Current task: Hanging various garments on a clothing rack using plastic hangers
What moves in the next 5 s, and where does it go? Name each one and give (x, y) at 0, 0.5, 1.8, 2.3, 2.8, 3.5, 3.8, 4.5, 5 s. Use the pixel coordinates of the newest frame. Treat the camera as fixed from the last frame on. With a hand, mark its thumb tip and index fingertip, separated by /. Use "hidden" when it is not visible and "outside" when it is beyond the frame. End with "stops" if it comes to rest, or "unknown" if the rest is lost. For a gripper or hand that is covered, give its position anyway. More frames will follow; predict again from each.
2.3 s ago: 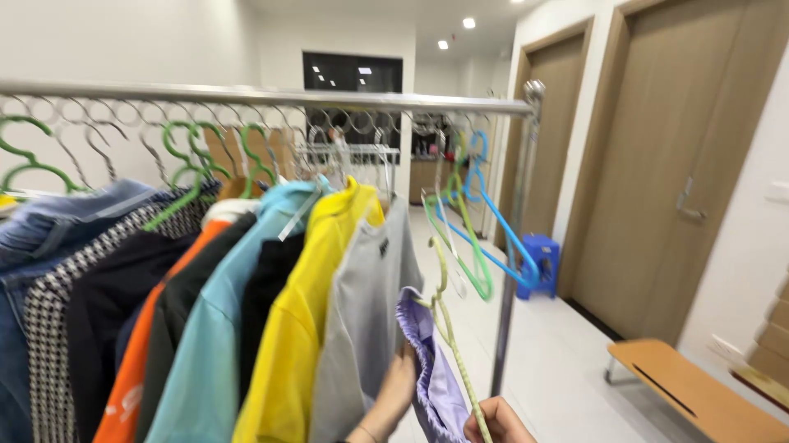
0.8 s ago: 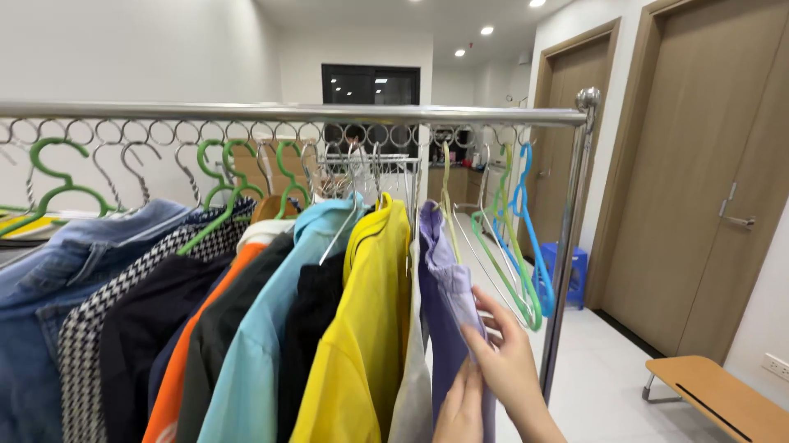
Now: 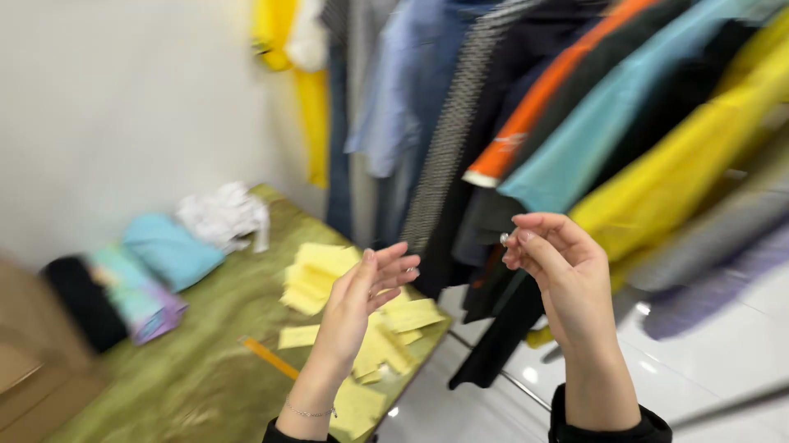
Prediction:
tie-dye shirt: (133, 293) (133, 293) (385, 354) outside outside outside outside outside outside
left hand: (369, 255)/(406, 250) (199, 354)/(182, 334) unknown
right hand: (522, 235)/(517, 227) (344, 305)/(338, 301) (379, 358)/(401, 326) outside outside outside outside outside outside

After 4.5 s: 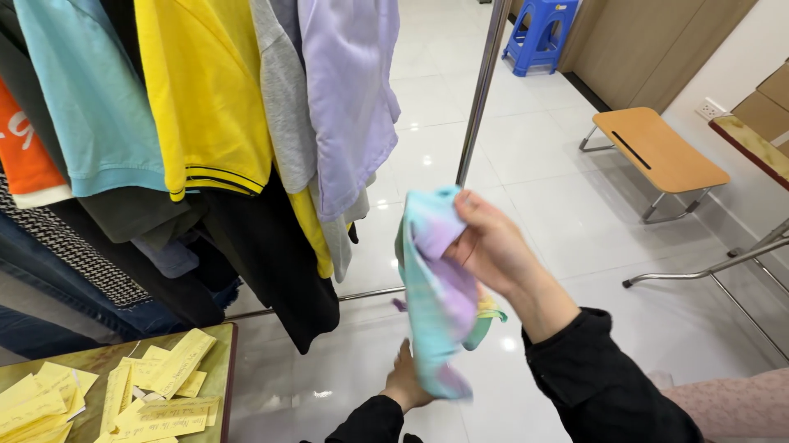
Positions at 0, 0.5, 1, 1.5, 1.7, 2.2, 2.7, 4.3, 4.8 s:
tie-dye shirt: (441, 289) (461, 245) (440, 321) (459, 283) (462, 278) (489, 291) (383, 249) (396, 178) (479, 259)
metal wire hanger: hidden hidden hidden hidden hidden hidden outside (519, 238) (572, 271)
left hand: (459, 395)/(430, 349) (386, 264)/(389, 264) (501, 256)/(495, 250) (432, 308)/(430, 299) (432, 308)/(435, 309) (433, 353)/(415, 348) (330, 194)/(340, 198) (457, 188)/(464, 187) (476, 197)/(468, 181)
right hand: (459, 197)/(447, 198) (582, 164)/(575, 161) (450, 280)/(459, 246) (488, 252)/(466, 247) (486, 252)/(464, 246) (539, 252)/(525, 243) (494, 168)/(510, 191) (539, 314)/(507, 311) (651, 354)/(556, 343)

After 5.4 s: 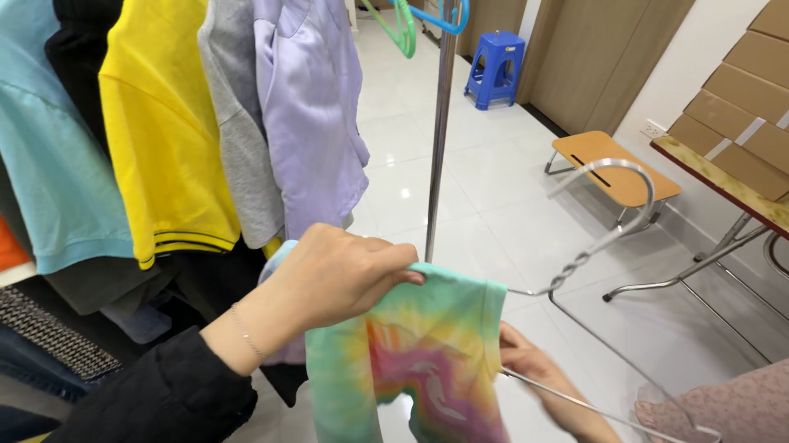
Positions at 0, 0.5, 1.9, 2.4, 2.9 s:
tie-dye shirt: (413, 351) (393, 327) (365, 164) (364, 56) (357, 107)
metal wire hanger: (542, 308) (412, 267) (381, 127) outside outside
left hand: (419, 272)/(386, 269) (299, 258)/(261, 279) (388, 165)/(386, 153) unknown
right hand: (520, 362)/(471, 366) (516, 334)/(519, 323) (407, 220)/(391, 192) outside (345, 57)/(350, 17)

